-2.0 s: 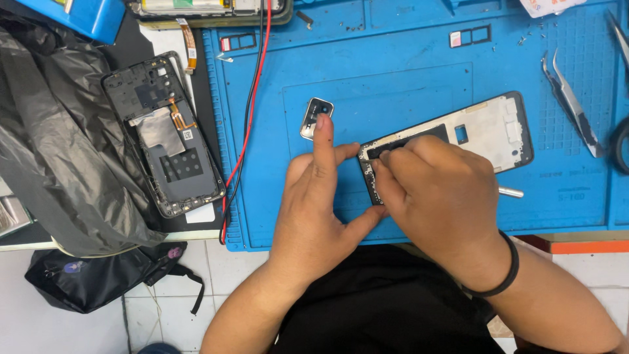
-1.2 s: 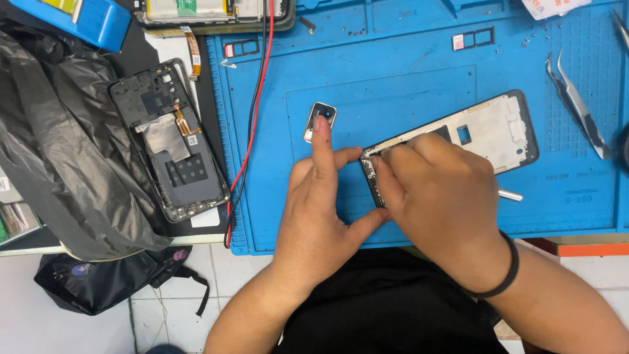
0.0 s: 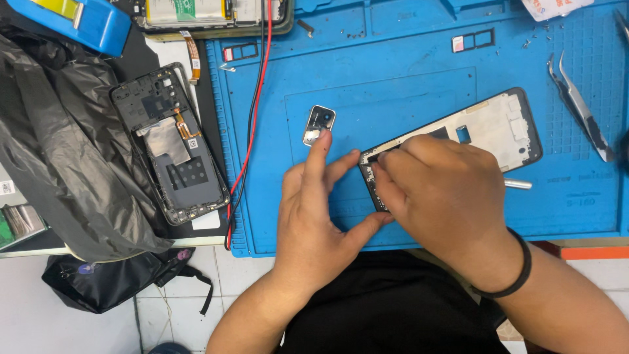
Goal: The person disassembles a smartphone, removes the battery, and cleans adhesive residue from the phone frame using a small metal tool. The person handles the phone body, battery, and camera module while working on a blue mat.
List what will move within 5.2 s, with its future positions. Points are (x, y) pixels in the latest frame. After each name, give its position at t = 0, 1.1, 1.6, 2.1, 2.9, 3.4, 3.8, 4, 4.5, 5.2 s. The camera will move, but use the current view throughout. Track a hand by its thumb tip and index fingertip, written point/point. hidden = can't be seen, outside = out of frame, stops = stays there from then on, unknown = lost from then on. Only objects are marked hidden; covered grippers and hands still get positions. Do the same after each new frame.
phone frame with silver plate and black panel: (453, 136) (451, 153) (453, 150) (454, 151) (454, 153) (456, 158) (457, 158) (458, 157) (460, 160) (463, 159)
silver craft knife: (515, 184) (528, 209) (520, 205) (527, 209) (535, 219) (530, 222) (531, 220) (536, 211) stops
left hand: (388, 218)/(322, 132) (384, 220)/(321, 134) (385, 219)/(324, 134) (380, 218)/(326, 134) (384, 218)/(331, 133) (384, 218)/(343, 137) (385, 219)/(342, 138) (386, 219)/(345, 138) (386, 218)/(348, 139) (389, 219)/(332, 143)
right hand: (374, 170)/(393, 174) (391, 193)/(405, 193) (384, 181)/(400, 184) (385, 188)/(403, 193) (391, 205)/(405, 205) (393, 203)/(407, 203) (396, 206)/(408, 205) (396, 209)/(410, 209) (395, 209)/(406, 205) (400, 209)/(413, 208)

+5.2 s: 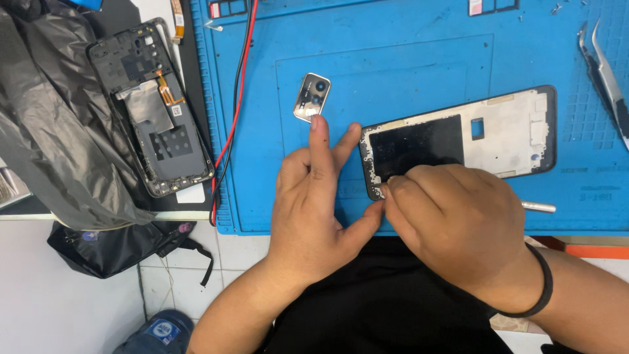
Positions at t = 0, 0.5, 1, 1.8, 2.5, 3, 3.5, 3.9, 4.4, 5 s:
phone frame with silver plate and black panel: (459, 143) (461, 142) (463, 142) (460, 136) (463, 157) (479, 159) (443, 145) (427, 120) (418, 104) (413, 104)
silver craft knife: (535, 206) (539, 186) (542, 174) (540, 152) (477, 139) (503, 152) (568, 171) (547, 169) (548, 147) (551, 138)
left hand: (377, 203)/(314, 117) (380, 204)/(324, 121) (381, 202)/(331, 120) (379, 206)/(336, 121) (378, 211)/(361, 196) (369, 200)/(342, 185) (408, 165)/(347, 99) (404, 159)/(337, 92) (397, 158)/(326, 87) (401, 159)/(326, 92)
right hand: (389, 194)/(402, 193) (391, 201)/(403, 197) (393, 202)/(408, 200) (394, 206)/(415, 199) (445, 186)/(471, 124) (442, 202)/(500, 120) (413, 144)/(427, 131) (396, 137)/(417, 142) (393, 141)/(420, 146) (384, 148)/(410, 146)

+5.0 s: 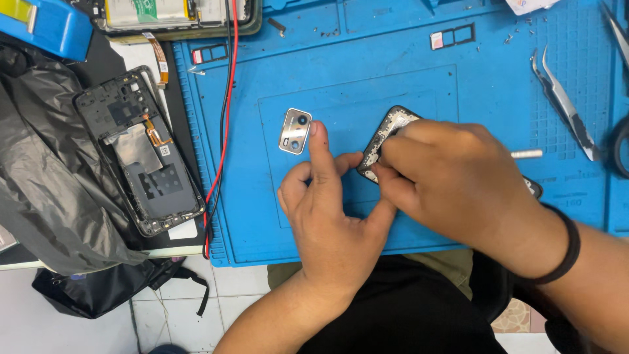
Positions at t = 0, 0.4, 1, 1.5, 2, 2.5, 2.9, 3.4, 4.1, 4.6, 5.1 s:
phone frame with silver plate and black panel: (395, 130) (393, 117) (448, 184) (444, 201) (440, 205) (441, 207) (443, 207) (442, 206) (437, 210) (432, 212) (423, 214)
silver craft knife: (524, 154) (507, 133) (602, 186) (608, 231) (591, 229) (588, 232) (586, 231) (584, 228) (581, 245) (461, 176) (528, 180)
left hand: (389, 180)/(313, 125) (392, 185)/(314, 126) (366, 172)/(292, 110) (366, 169)/(356, 116) (362, 162)/(336, 109) (359, 165)/(332, 107) (360, 169)/(334, 109) (361, 203)/(369, 167) (361, 202)/(351, 193) (386, 204)/(353, 191) (389, 204)/(343, 154)
right hand: (372, 172)/(397, 169) (378, 171)/(395, 164) (419, 217)/(448, 123) (412, 230)/(462, 154) (409, 231)/(455, 151) (408, 229)/(456, 150) (408, 228)/(456, 150) (407, 228)/(455, 149) (401, 235)/(460, 157) (432, 201)/(456, 130) (386, 176)/(407, 177)

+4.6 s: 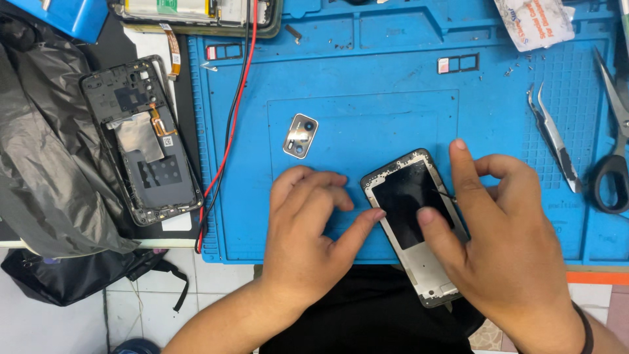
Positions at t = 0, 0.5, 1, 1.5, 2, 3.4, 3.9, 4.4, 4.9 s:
phone frame with silver plate and black panel: (421, 228) (412, 229) (407, 230) (406, 234) (408, 238) (419, 234) (415, 227) (405, 233) (403, 232)
silver craft knife: (452, 198) (513, 207) (514, 202) (512, 218) (518, 223) (381, 174) (381, 174) (381, 174) (434, 157)
left hand: (378, 216)/(347, 200) (380, 216)/(341, 164) (379, 214)/(341, 163) (385, 226)/(341, 171) (386, 225)/(343, 172) (393, 226)/(347, 176) (395, 223)/(352, 170) (394, 232)/(339, 169) (384, 241)/(328, 143)
right hand: (422, 218)/(449, 152) (380, 189)/(400, 192) (375, 190)/(398, 198) (375, 191)/(397, 197) (377, 196)/(402, 204) (406, 105)/(416, 85) outside outside (459, 175)/(459, 159)

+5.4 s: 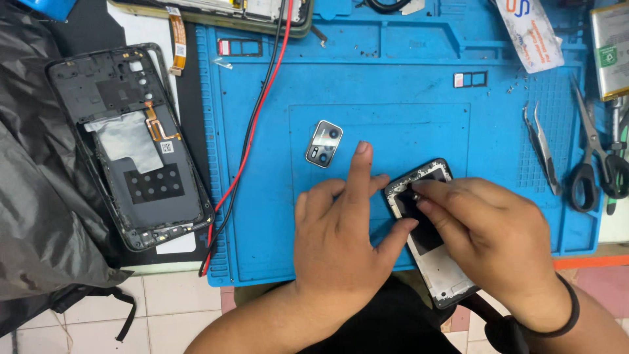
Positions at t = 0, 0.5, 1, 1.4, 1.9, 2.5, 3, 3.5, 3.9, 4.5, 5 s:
phone frame with silver plate and black panel: (432, 234) (429, 232) (432, 235) (434, 236) (438, 242) (432, 199) (454, 240) (443, 242) (447, 231) (456, 219) (456, 225)
silver craft knife: (419, 198) (409, 195) (420, 200) (547, 216) (549, 231) (529, 236) (458, 186) (473, 188) (497, 177) (476, 186) (459, 193)
left hand: (410, 224)/(359, 146) (402, 220)/(355, 143) (403, 221)/(359, 147) (402, 219)/(362, 147) (413, 256)/(366, 162) (401, 248)/(369, 162) (398, 236)/(399, 176) (370, 228)/(398, 210) (311, 222)/(291, 230) (404, 230)/(421, 157) (404, 249)/(416, 159)
right hand: (421, 204)/(421, 186) (409, 202)/(427, 199) (400, 206)/(431, 210) (402, 203)/(432, 213) (401, 210)/(430, 220) (386, 231)/(416, 238) (434, 191)/(445, 181) (413, 207)/(442, 169) (445, 167)/(447, 156) (453, 176)/(452, 159) (416, 181)/(437, 172)

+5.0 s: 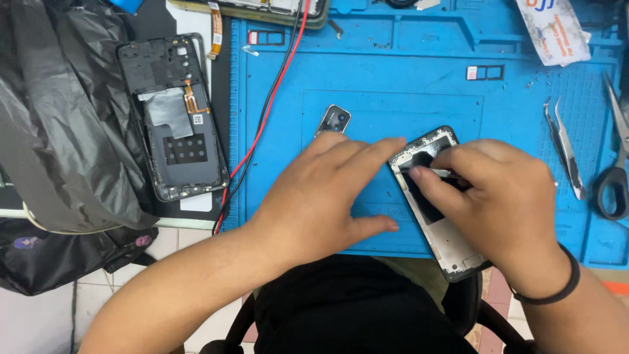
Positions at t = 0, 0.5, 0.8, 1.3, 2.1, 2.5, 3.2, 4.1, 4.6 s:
phone frame with silver plate and black panel: (440, 206) (434, 207) (433, 205) (433, 207) (426, 164) (427, 162) (423, 156) (427, 166) (429, 167)
silver craft knife: (442, 173) (545, 185) (540, 181) (545, 184) (544, 204) (539, 208) (537, 201) (539, 218) (547, 216)
left hand: (391, 230)/(403, 137) (407, 214)/(404, 106) (406, 214)/(403, 118) (403, 214)/(401, 123) (403, 212)/(400, 129) (405, 213)/(396, 130) (402, 213)/(391, 132) (412, 233)/(391, 145) (415, 234)/(388, 145)
right hand: (414, 167)/(436, 161) (404, 167)/(427, 175) (399, 169)/(426, 176) (398, 172)/(429, 184) (400, 180)/(432, 195) (398, 180)/(431, 197) (397, 175)/(428, 190) (401, 185)/(428, 197) (403, 190)/(435, 205)

